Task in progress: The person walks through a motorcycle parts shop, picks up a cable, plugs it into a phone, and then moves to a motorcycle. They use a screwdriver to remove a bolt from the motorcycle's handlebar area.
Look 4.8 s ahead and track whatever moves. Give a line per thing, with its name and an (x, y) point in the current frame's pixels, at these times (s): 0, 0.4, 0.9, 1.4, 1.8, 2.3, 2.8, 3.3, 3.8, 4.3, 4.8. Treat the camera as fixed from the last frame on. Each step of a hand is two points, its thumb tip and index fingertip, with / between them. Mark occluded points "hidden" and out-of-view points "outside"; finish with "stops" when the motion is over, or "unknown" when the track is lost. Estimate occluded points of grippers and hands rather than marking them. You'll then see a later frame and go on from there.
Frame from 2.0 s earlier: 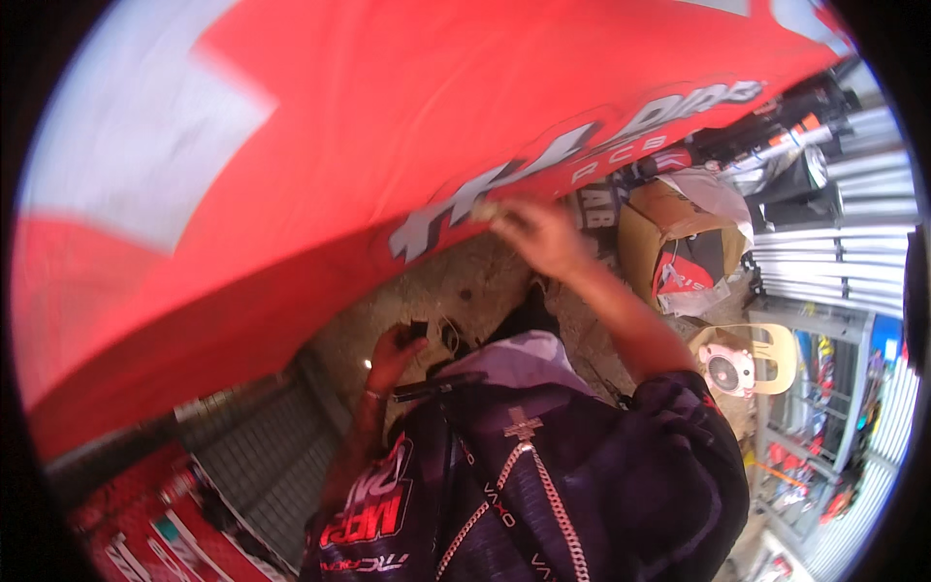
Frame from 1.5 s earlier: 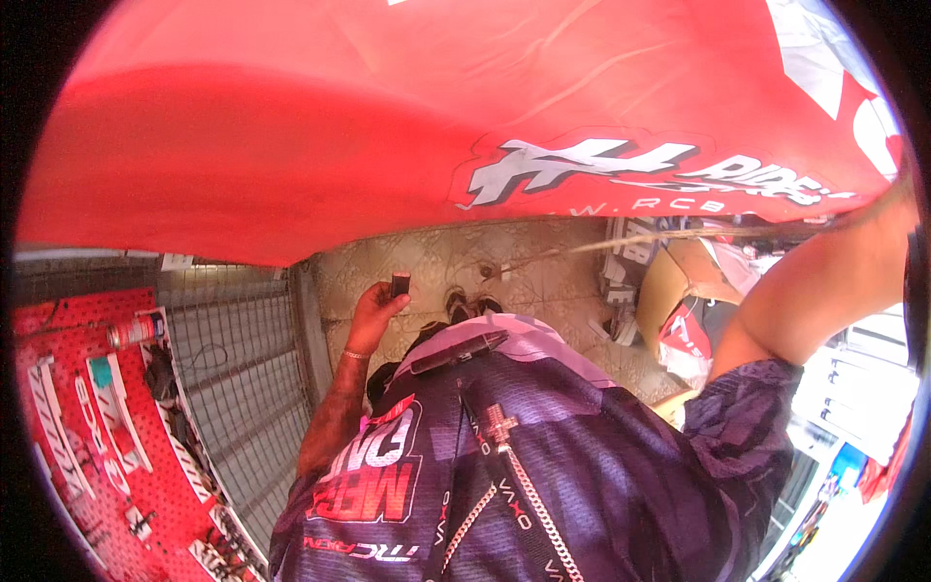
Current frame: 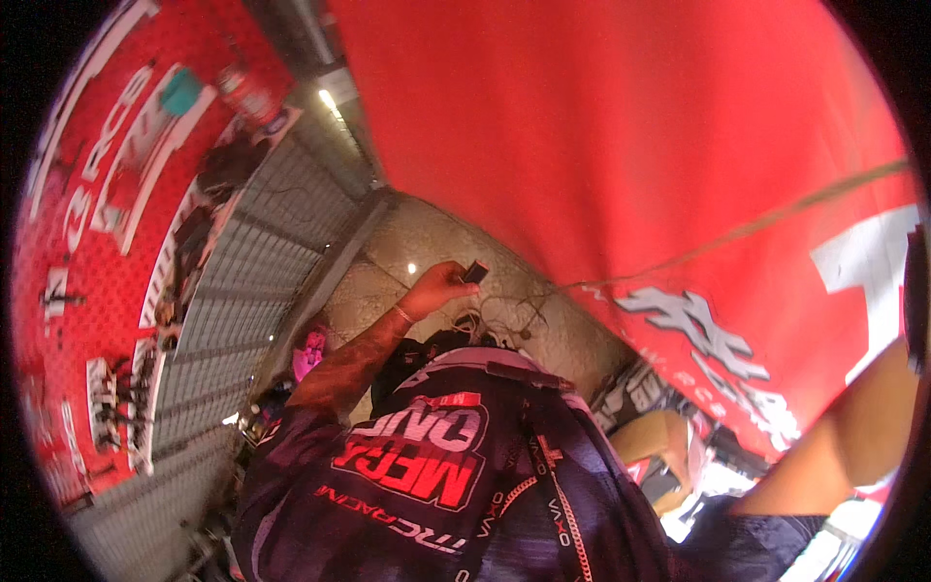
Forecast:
black charger with white cable: (474, 274) (434, 278) (368, 264) (344, 282) (344, 276) (346, 280) (347, 286) (348, 282) stops
white power strip with extension cord: (756, 226) (411, 60) (334, 119) (326, 115) (333, 107) (316, 90) (317, 92) (310, 106) (349, 137) (355, 122) (350, 105)
left hand: (475, 288)/(466, 283) (441, 293)/(431, 291) (376, 272)/(369, 278) (349, 290)/(347, 293) stops
right hand: (831, 113)/(761, 81) (409, 81)/(405, 88) (324, 110)/(333, 126) (311, 110)/(327, 120) (320, 109)/(326, 112) (299, 92)/(297, 90) (316, 71)/(299, 72) (303, 91)/(300, 91) (342, 119)/(342, 120) (364, 94)/(359, 95) (339, 93)/(343, 102)

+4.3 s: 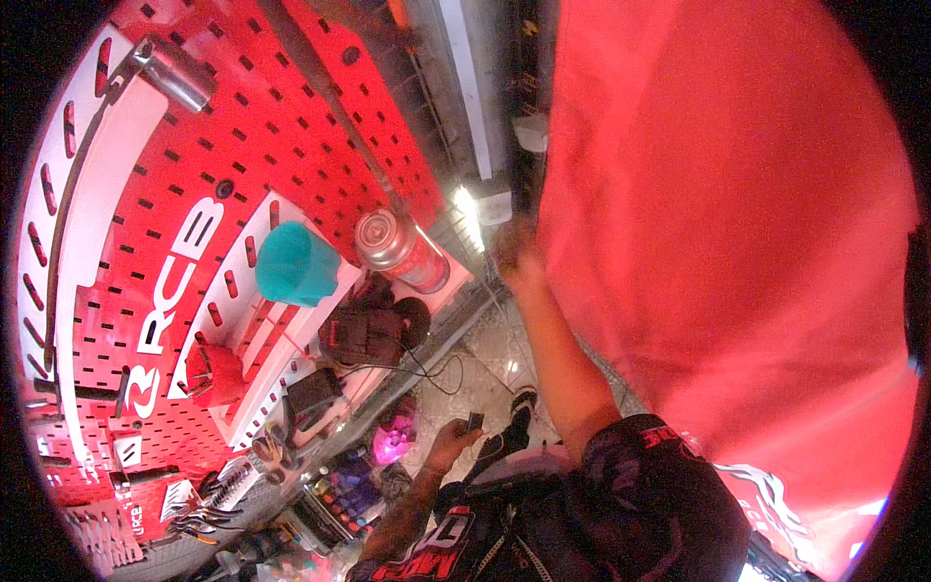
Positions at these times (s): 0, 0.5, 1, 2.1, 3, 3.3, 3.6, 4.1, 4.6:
black charger with white cable: (474, 420) (476, 418) (480, 420) (597, 447) (596, 431) (605, 439) (637, 458) (685, 487) (682, 487)
white power strip with extension cord: (502, 247) (497, 224) (489, 217) (630, 481) (601, 459) (641, 525) outside outside outside
left hand: (479, 432)/(474, 432) (480, 431)/(474, 430) (483, 431)/(474, 432) (593, 456)/(592, 448) (598, 433)/(593, 430) (603, 445)/(601, 440) (635, 466)/(632, 455) (680, 494)/(679, 485) (679, 492)/(678, 484)
right hand: (522, 223)/(514, 221) (492, 214)/(492, 222) (493, 216)/(483, 234) (609, 495)/(601, 498) (605, 450)/(593, 456) (645, 508)/(636, 514) outside unknown

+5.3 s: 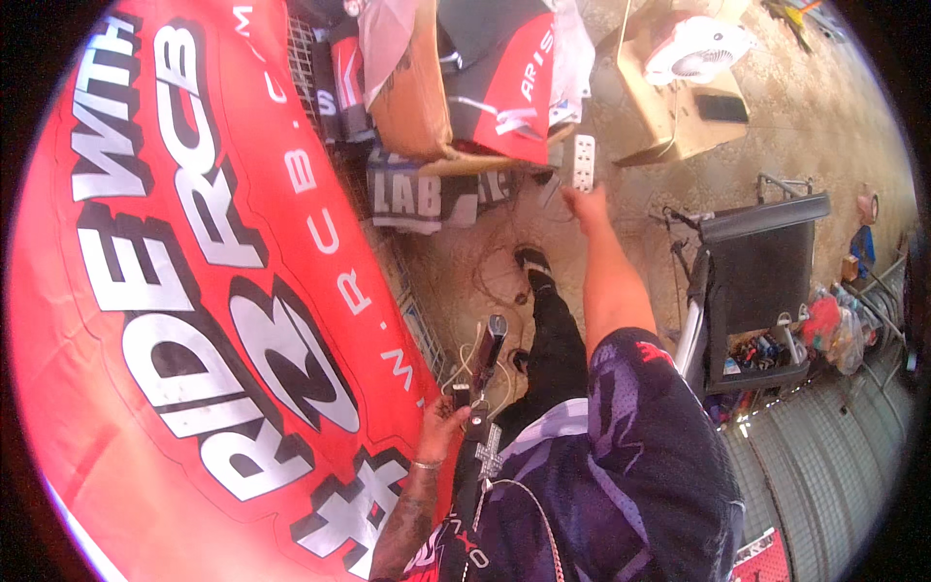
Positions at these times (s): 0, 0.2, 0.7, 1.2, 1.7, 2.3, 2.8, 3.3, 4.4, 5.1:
black charger with white cable: (460, 397) (451, 348) (429, 266) (464, 290) (566, 221) (534, 193) (664, 102) (701, 123) (732, 97) (717, 105)
white power strip with extension cord: (583, 163) (566, 120) (483, 176) (511, 229) (602, 157) (583, 183) (668, 129) (674, 136) (715, 113) (715, 113)
left hand: (469, 409)/(463, 402) (460, 363)/(453, 356) (439, 296)/(435, 278) (467, 328)/(468, 301) (577, 266)/(570, 243) (518, 224)/(539, 211) (590, 101)/(586, 118) (617, 97)/(610, 97) (652, 100)/(646, 94) (666, 138)/(663, 128)
right hand: (563, 188)/(580, 184) (552, 154)/(568, 141) (512, 212)/(500, 168) (553, 283)/(513, 193) (636, 215)/(583, 132) (588, 246)/(566, 155) (652, 152)/(649, 110) (663, 144)/(668, 140) (652, 81)/(659, 80) (758, 84)/(747, 72)

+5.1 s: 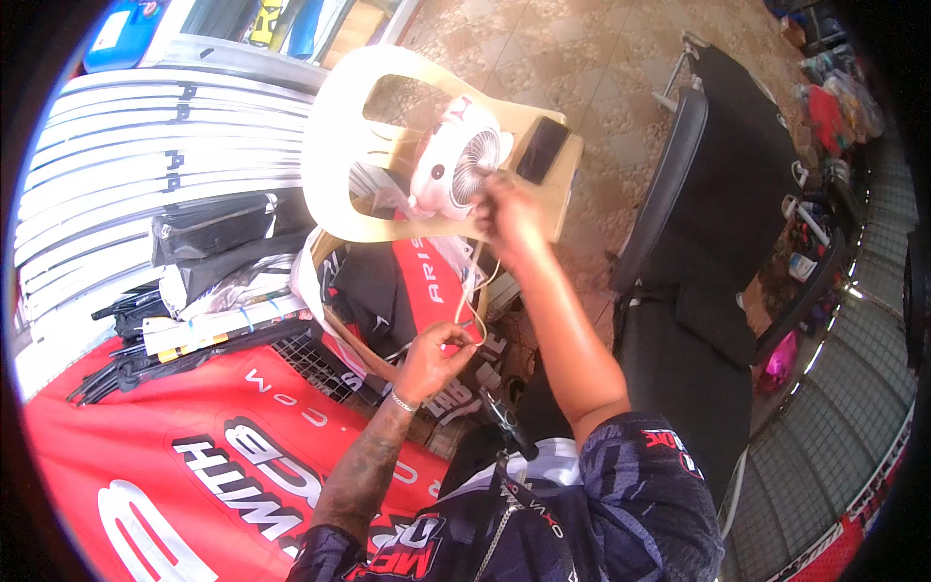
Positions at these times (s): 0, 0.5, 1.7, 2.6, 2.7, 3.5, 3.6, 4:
black charger with white cable: (477, 269) (539, 224) (551, 236) (534, 304) (533, 304) (530, 275) (526, 198) (516, 191)
black smartphone: (541, 150) (541, 150) (464, 223) (447, 259) (446, 260) (444, 243) (459, 245) (492, 242)
left hand: (470, 348)/(465, 342) (501, 338)/(488, 304) (469, 240)/(480, 218) (457, 288)/(450, 256) (456, 292)/(449, 260) (460, 271)/(451, 236) (478, 274)/(467, 233) (512, 276)/(505, 246)
right hand: (485, 183)/(475, 175) (571, 128)/(572, 128) (537, 253)/(527, 251) (545, 315)/(543, 302) (545, 317)/(542, 306) (528, 294)/(541, 254) (516, 306)/(547, 224) (523, 293)/(543, 225)

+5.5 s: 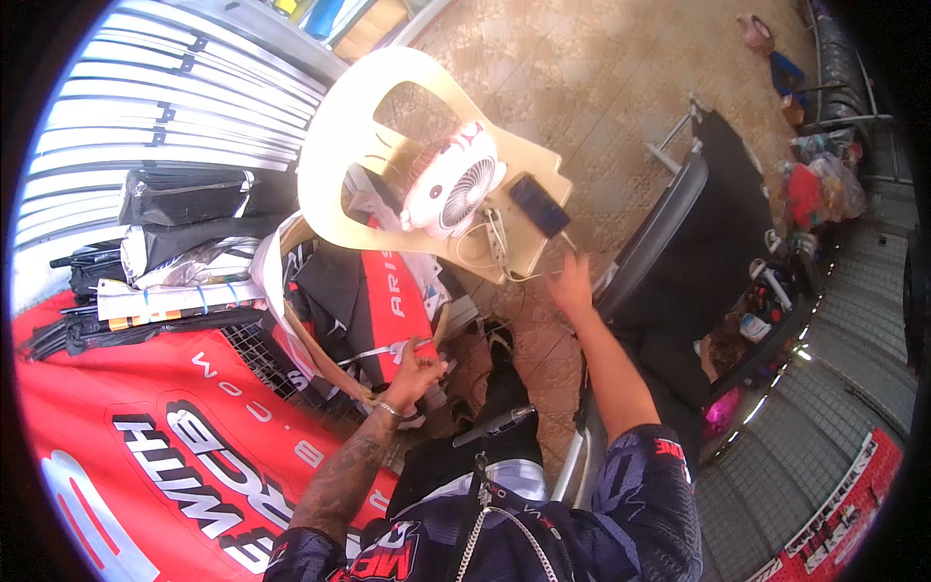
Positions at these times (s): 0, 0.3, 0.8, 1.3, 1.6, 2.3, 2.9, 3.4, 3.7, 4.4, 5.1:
black folding lounge chair: (684, 298) (684, 298) (662, 331) (647, 296) (631, 294) stops
left hand: (443, 364)/(416, 340) (433, 390)/(411, 359) (421, 452)/(406, 418) (437, 477)/(416, 444) (502, 491)/(493, 470) (643, 465)/(635, 455) (584, 470)/(576, 466) (676, 437)/(647, 431) (747, 363)/(716, 352) (758, 316)/(727, 316) (818, 156)/(790, 138)
right hand: (546, 274)/(567, 248) (573, 396)/(582, 379) (674, 531)/(682, 532) (648, 513)/(669, 498) (649, 520)/(657, 502) (791, 470)/(792, 454) (776, 436)/(779, 427) (811, 373)/(811, 369) (847, 304)/(845, 297) (837, 286)/(834, 287) (869, 216)/(865, 219)

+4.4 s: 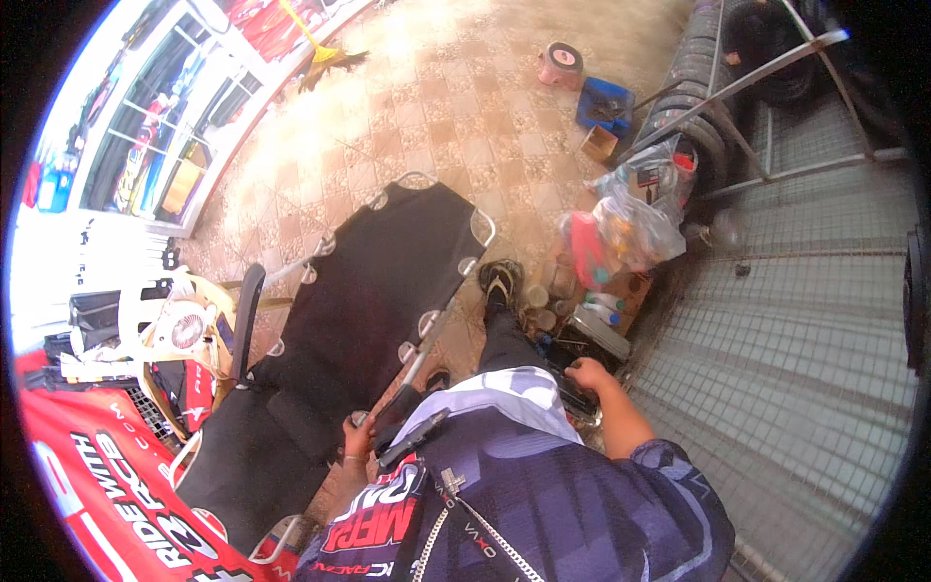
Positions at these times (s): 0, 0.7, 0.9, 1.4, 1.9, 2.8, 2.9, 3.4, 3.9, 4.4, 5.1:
left hand: (372, 417)/(352, 413) (449, 228)/(415, 221) (472, 176)/(441, 165) (475, 120)/(451, 115) (460, 93)/(434, 98) (453, 71)/(420, 80) (447, 74)/(415, 85) (441, 85)/(414, 101) (440, 53)/(412, 68) (412, 32)/(386, 46) (405, 9)/(383, 29)
right hand: (566, 372)/(573, 370) (651, 258)/(651, 264) (647, 300)/(646, 307) (614, 241)/(615, 250) (642, 149)/(646, 157) (625, 71)/(627, 78) (615, 72)/(618, 79) (609, 82)/(614, 91) (588, 33)/(592, 40) (540, 8)/(545, 15) (549, 6)/(555, 12)

